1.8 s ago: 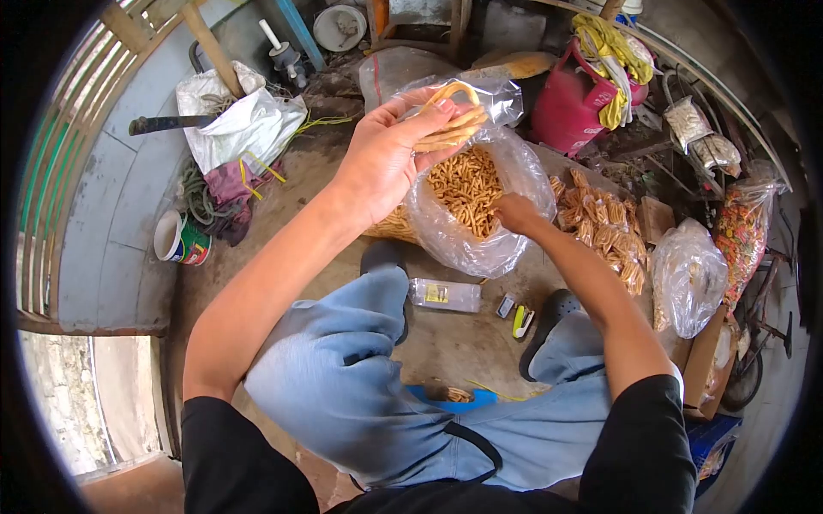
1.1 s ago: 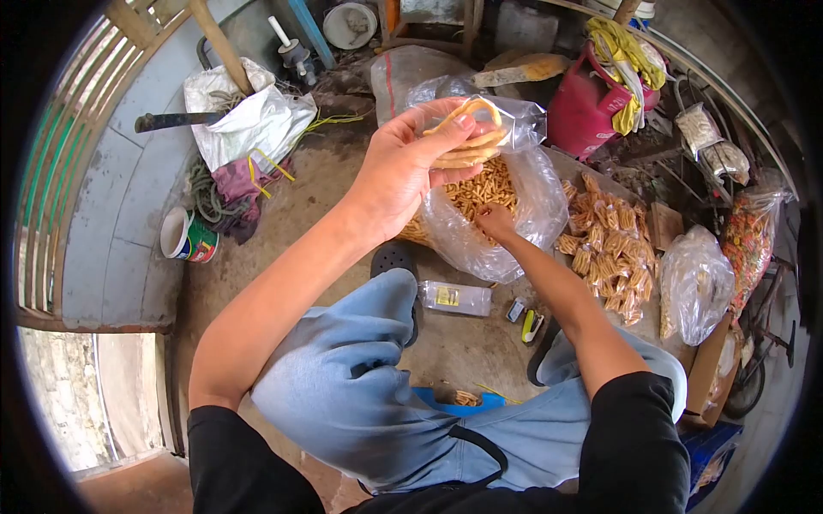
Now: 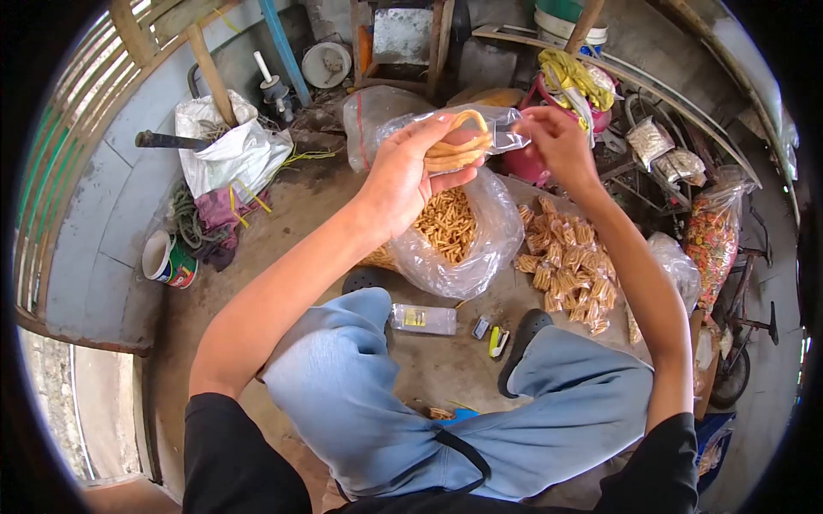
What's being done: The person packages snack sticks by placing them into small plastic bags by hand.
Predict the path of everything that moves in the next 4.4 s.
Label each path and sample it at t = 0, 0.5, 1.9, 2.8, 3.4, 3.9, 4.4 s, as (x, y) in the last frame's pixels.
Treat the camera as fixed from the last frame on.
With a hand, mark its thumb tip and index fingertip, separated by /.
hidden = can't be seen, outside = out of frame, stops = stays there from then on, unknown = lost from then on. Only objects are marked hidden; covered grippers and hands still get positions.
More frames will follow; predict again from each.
small clear plastic bag of snack sticks: (465, 137) (513, 156) (518, 160) (430, 133) (417, 136) (421, 135) (445, 135)
golden snack stick: hidden (575, 151) (530, 163) hidden hidden hidden hidden
left hand: (444, 116)/(467, 122) (484, 124)/(505, 132) (510, 151)/(515, 141) (409, 131)/(418, 124) (394, 132)/(401, 125) (399, 131)/(406, 123) (420, 124)/(429, 119)
right hand: (526, 123)/(521, 117) (593, 157)/(602, 146) (551, 161)/(536, 156) (470, 227)/(471, 221) (462, 227)/(463, 225) (460, 205)/(462, 208) (488, 132)/(483, 135)

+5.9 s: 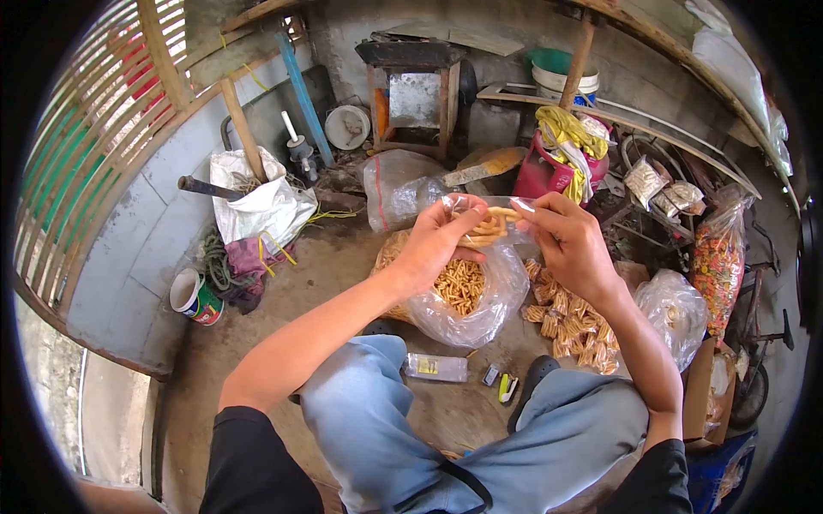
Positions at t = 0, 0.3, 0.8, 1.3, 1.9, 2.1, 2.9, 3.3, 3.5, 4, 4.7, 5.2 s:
small clear plastic bag of snack sticks: (489, 222) (485, 227) (485, 220) (493, 223) (496, 221) (494, 224) (491, 222) (492, 222) (491, 219) (471, 222) (418, 257) (408, 250)
left hand: (480, 207)/(485, 207) (484, 212)/(487, 212) (476, 204)/(481, 206) (488, 219)/(487, 210) (491, 224)/(486, 206) (487, 213)/(487, 203) (490, 229)/(486, 198) (494, 243)/(489, 199) (491, 235)/(483, 193) (480, 230)/(482, 211) (432, 282)/(438, 268) (418, 269)/(419, 256)
right hand: (529, 226)/(518, 205) (523, 232)/(524, 211) (544, 216)/(533, 195) (542, 219)/(534, 187) (541, 217)/(543, 180) (541, 221)/(541, 186) (526, 237)/(528, 191) (520, 233)/(529, 196) (524, 226)/(533, 189) (509, 225)/(501, 194) (433, 240)/(413, 215) (449, 303)/(447, 303)

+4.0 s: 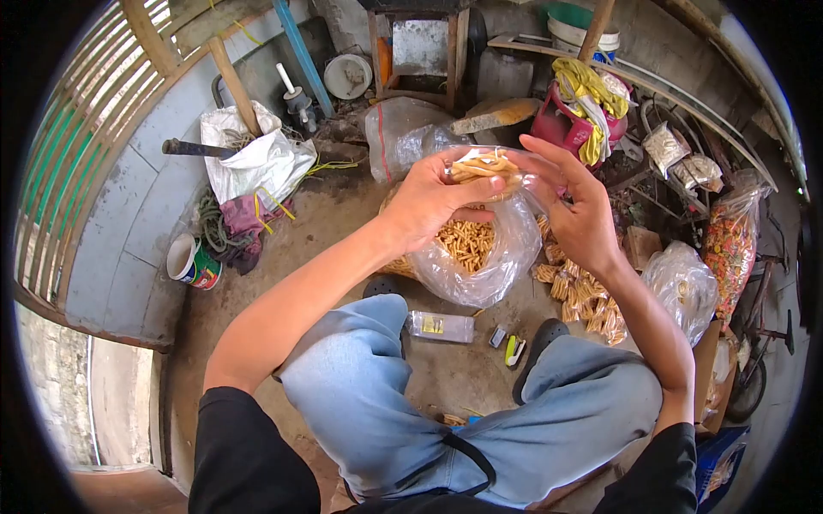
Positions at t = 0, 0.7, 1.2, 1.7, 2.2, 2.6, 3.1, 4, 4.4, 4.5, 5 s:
small clear plastic bag of snack sticks: (489, 172) (425, 211) (413, 202) (417, 201) (418, 203) (420, 201) (455, 208) (514, 235) (492, 212) (482, 193) (445, 191)
golden snack stick: hidden hidden hidden hidden hidden hidden (501, 145) (513, 224) hidden hidden hidden
left hand: (500, 182)/(501, 159) (441, 241)/(448, 225) (424, 225)/(425, 210) (430, 220)/(433, 205) (431, 222)/(433, 210) (432, 222)/(434, 208) (466, 231)/(466, 215) (508, 275)/(503, 254) (498, 255)/(494, 238) (493, 235)/(488, 227) (466, 210)/(462, 214)
right hand: (534, 179)/(525, 141) (443, 192)/(419, 162) (456, 258)/(454, 258) (405, 280)/(410, 277) (424, 260)/(428, 250) (429, 252)/(430, 251) (525, 148)/(524, 151) (540, 227)/(539, 213) (527, 188)/(517, 183) (541, 143)/(526, 144) (449, 268)/(443, 263)

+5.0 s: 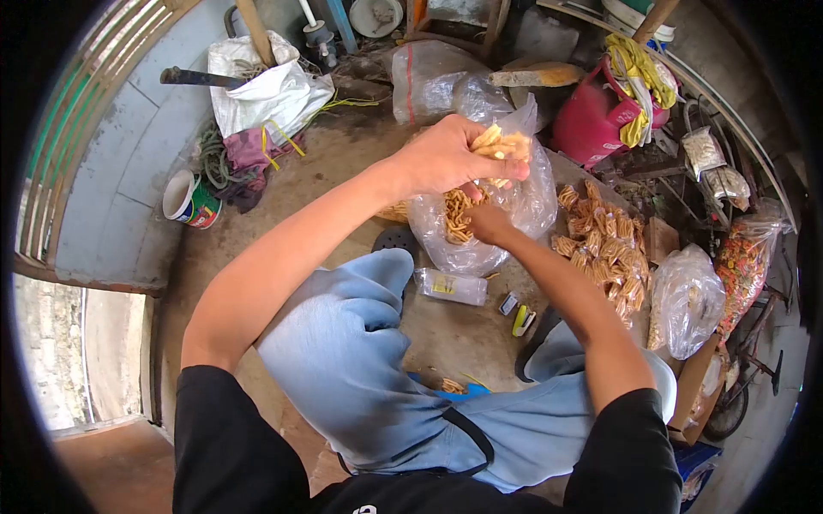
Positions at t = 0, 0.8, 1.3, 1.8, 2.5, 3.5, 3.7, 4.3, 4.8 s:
small clear plastic bag of snack sticks: (504, 144) (505, 133) (565, 172) (580, 177) (577, 184) (575, 190) (572, 187) (563, 215) (568, 204)
pair of golden snack sticks: hidden hidden (648, 137) (687, 142) (629, 150) (578, 172) (571, 172) hidden hidden
left hand: (529, 171)/(518, 174) (531, 168)/(520, 163) (575, 223)/(562, 210) (589, 226)/(578, 216) (585, 233)/(575, 218) (580, 232)/(558, 210) (576, 228)/(559, 208) (572, 232)/(554, 207) (585, 225)/(562, 211)
right hand: (472, 226)/(465, 219) (487, 185)/(487, 168) (669, 138)/(670, 118) (712, 148)/(713, 128) (649, 157)/(652, 139) (608, 173)/(601, 157) (607, 179)/(601, 158) (582, 185)/(575, 180) (591, 189)/(586, 167)

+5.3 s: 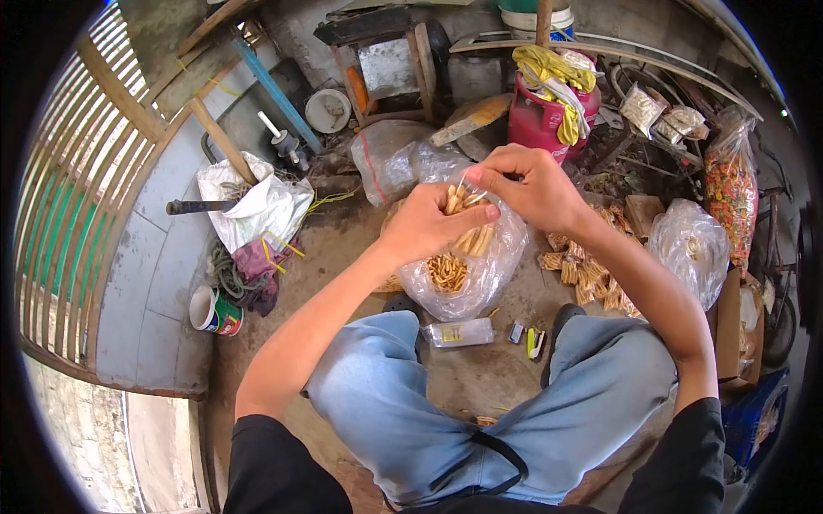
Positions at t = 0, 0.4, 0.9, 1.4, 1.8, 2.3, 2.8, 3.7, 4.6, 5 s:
small clear plastic bag of snack sticks: (471, 221) (476, 221) (455, 197) (463, 210) (473, 208) (469, 206) (468, 202) (465, 215) (471, 212) (477, 211)
left hand: (494, 217)/(481, 221) (471, 185)/(479, 203) (439, 156)/(445, 177) (456, 167)/(462, 176) (455, 160)/(466, 177) (455, 164)/(466, 172) (439, 147)/(458, 170) (465, 176)/(463, 176) (461, 180)/(465, 171) (479, 192)/(486, 175)
right hand: (475, 184)/(475, 183) (491, 188)/(491, 186) (467, 188)/(464, 179) (475, 175)/(473, 170) (480, 170)/(475, 156) (473, 168)/(465, 158) (486, 178)/(462, 160) (474, 188)/(472, 181) (481, 181)/(479, 179) (486, 172)/(478, 172)

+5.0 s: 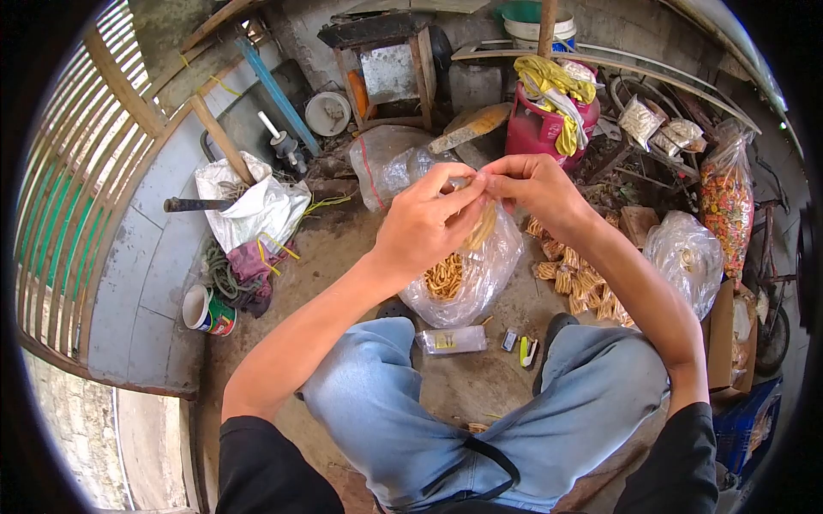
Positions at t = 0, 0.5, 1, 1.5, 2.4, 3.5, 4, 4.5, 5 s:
small clear plastic bag of snack sticks: (476, 221) (471, 220) (467, 228) (467, 231) (466, 217) (461, 230) (466, 228) (474, 234) (468, 237)
lime green stapler: (527, 351) (527, 351) (527, 351) (527, 351) (527, 351) (523, 344) (546, 216) (517, 222) (501, 258)
left hand: (479, 202)/(486, 185) (476, 202)/(479, 181) (463, 188)/(476, 193) (464, 183)/(476, 193) (474, 201)/(475, 203) (474, 215)/(465, 199) (480, 214)/(476, 201) (490, 226)/(488, 208) (483, 245)/(484, 226)
right hand: (486, 182)/(478, 182) (486, 183)/(479, 180) (489, 185)/(477, 179) (511, 204)/(484, 192) (487, 201)/(486, 200) (512, 353)/(531, 338) (544, 228)/(548, 220) (527, 225)/(526, 212) (498, 274)/(500, 238)

